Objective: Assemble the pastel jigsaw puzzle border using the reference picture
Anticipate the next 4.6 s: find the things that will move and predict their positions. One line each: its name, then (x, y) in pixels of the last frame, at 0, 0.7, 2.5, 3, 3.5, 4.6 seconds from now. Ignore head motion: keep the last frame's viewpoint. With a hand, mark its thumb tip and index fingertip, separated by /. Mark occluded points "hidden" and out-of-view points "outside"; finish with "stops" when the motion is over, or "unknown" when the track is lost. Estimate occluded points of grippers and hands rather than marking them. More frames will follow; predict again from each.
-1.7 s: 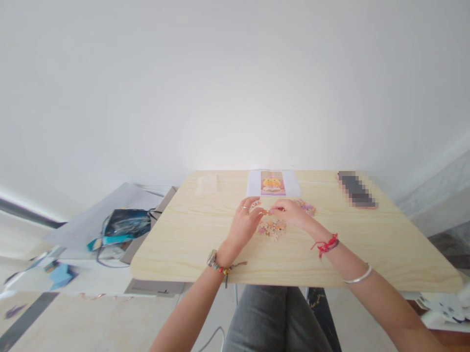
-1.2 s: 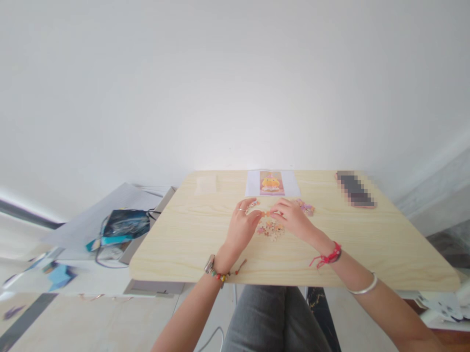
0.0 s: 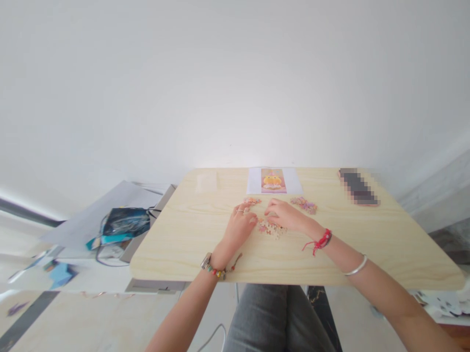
left hand: (254, 220)/(257, 222) (257, 209)/(258, 210) (246, 212)/(250, 207) (254, 208)/(257, 206) (269, 205)/(270, 207) (271, 213)/(274, 210)
right hand: (269, 218)/(266, 218) (264, 210)/(264, 211) (257, 204)/(255, 196) unknown

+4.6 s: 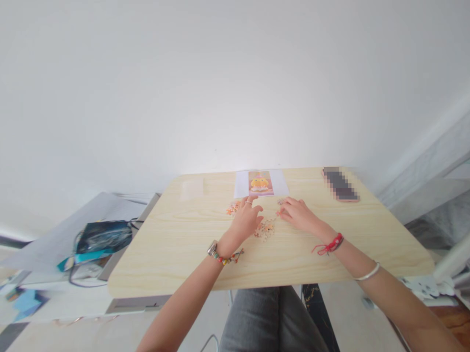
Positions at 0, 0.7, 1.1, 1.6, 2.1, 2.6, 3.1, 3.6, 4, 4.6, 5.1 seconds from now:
small pastel puzzle piece: hidden (251, 209) (241, 204) hidden hidden hidden hidden hidden hidden hidden hidden
small pastel puzzle piece: hidden hidden hidden hidden hidden hidden (274, 214) (287, 204) hidden hidden hidden
left hand: (259, 217)/(262, 213) (248, 212)/(249, 208) (235, 213)/(235, 206) (245, 229)/(246, 225) (248, 225)/(249, 226) (248, 216)/(250, 221) (269, 214)/(270, 213) (281, 210)/(283, 206) (247, 217)/(250, 213) (257, 218)/(259, 217) (263, 214)/(265, 213)
right hand: (280, 215)/(281, 214) (252, 210)/(255, 209) (242, 207)/(245, 208) (258, 222)/(256, 220) (253, 226)/(256, 228) (256, 222)/(251, 215) (277, 215)/(274, 212) (289, 210)/(286, 207) (275, 219)/(273, 219) (273, 217)/(272, 220) (270, 211)/(268, 216)

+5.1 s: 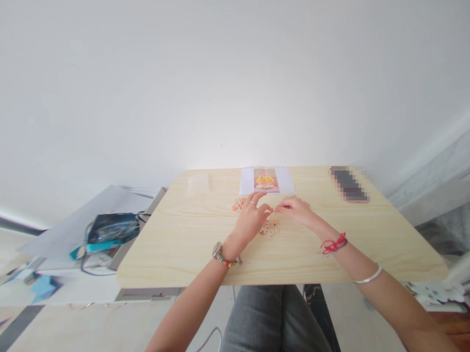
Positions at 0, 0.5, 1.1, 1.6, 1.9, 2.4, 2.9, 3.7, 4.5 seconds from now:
small pastel puzzle piece: hidden hidden hidden (261, 212) (259, 212) (258, 210) (253, 203) hidden hidden
small pastel puzzle piece: hidden hidden hidden hidden hidden hidden hidden (256, 220) (254, 210)
left hand: (268, 211)/(270, 211) (259, 212)/(262, 210) (254, 214)/(256, 215) (255, 214)/(255, 214) (256, 216)/(257, 214) (253, 212)/(253, 211) (242, 211)/(242, 205) (254, 221)/(253, 222) (247, 214)/(248, 211)
right hand: (275, 209)/(274, 213) (274, 214)/(269, 212) (262, 213)/(262, 217) (261, 212)/(260, 218) (260, 215)/(262, 214) (257, 210)/(259, 210) (255, 204)/(253, 206) (259, 222)/(258, 223) (256, 211)/(256, 213)

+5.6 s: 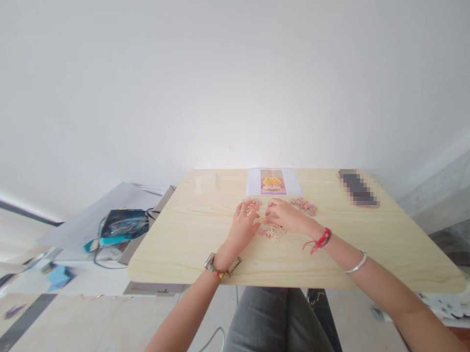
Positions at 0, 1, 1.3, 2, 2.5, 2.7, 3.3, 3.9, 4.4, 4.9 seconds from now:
small pastel puzzle piece: hidden hidden hidden hidden hidden hidden (266, 214) (261, 209) (260, 202) hidden
left hand: (256, 223)/(259, 219) (256, 217)/(258, 219) (255, 216)/(259, 216) (242, 207)/(243, 210) (258, 222)/(260, 220) (264, 221)/(265, 221) (258, 212)/(259, 213) (253, 212)/(253, 213) (248, 205)/(250, 207) (257, 225)/(259, 223)

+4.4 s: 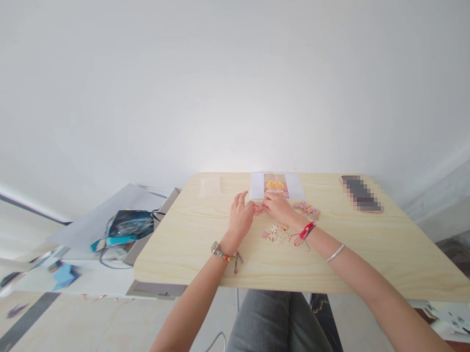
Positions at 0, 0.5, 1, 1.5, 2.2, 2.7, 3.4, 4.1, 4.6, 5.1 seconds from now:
small pastel puzzle piece: hidden hidden (275, 222) (271, 218) (261, 203) hidden hidden hidden hidden hidden
left hand: (252, 207)/(254, 209) (260, 228)/(262, 226) (267, 224)/(269, 226) (264, 217)/(265, 219) (252, 206)/(253, 208) (254, 224)/(256, 221) (273, 229)/(273, 226) (273, 223)/(275, 223) (276, 216)/(276, 218) (276, 214)/(276, 216)
right hand: (263, 205)/(265, 210) (277, 227)/(271, 225) (276, 222)/(275, 226) (276, 218)/(273, 220) (261, 205)/(261, 209) (272, 213)/(269, 214) (282, 223)/(277, 224) (285, 220)/(285, 222) (283, 216)/(281, 220) (286, 214)/(284, 219)

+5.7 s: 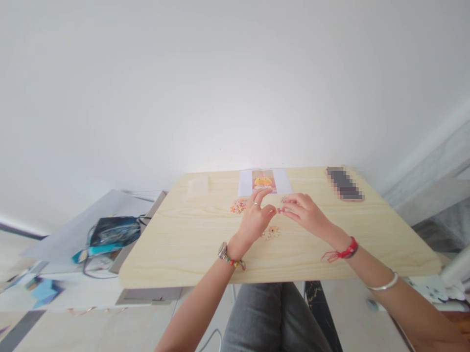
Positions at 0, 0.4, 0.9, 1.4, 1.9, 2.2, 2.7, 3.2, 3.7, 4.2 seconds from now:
small pastel puzzle piece: (281, 210) (296, 200) hidden hidden hidden hidden hidden hidden hidden hidden
small pastel puzzle piece: (277, 210) (286, 201) hidden hidden hidden hidden hidden hidden hidden hidden
small pastel puzzle piece: hidden hidden hidden (265, 219) (268, 217) (268, 214) (254, 209) (248, 202) hidden hidden
small pastel puzzle piece: hidden hidden hidden hidden (263, 215) (263, 214) (248, 210) (238, 205) hidden hidden
left hand: (275, 210)/(276, 213) (284, 205)/(285, 202) (252, 223)/(255, 221) (254, 225)/(258, 225) (258, 216)/(262, 217) (258, 215)/(261, 217) (245, 211)/(247, 212) (238, 205)/(240, 205) (249, 230)/(250, 228) (250, 229)/(252, 228)
right hand: (285, 212)/(282, 211) (295, 204)/(295, 203) (281, 220)/(278, 220) (268, 220)/(267, 222) (269, 214)/(268, 218) (270, 214)/(269, 215) (258, 209)/(257, 212) (249, 202)/(250, 206) (259, 225)/(256, 223) (259, 222)/(261, 228)

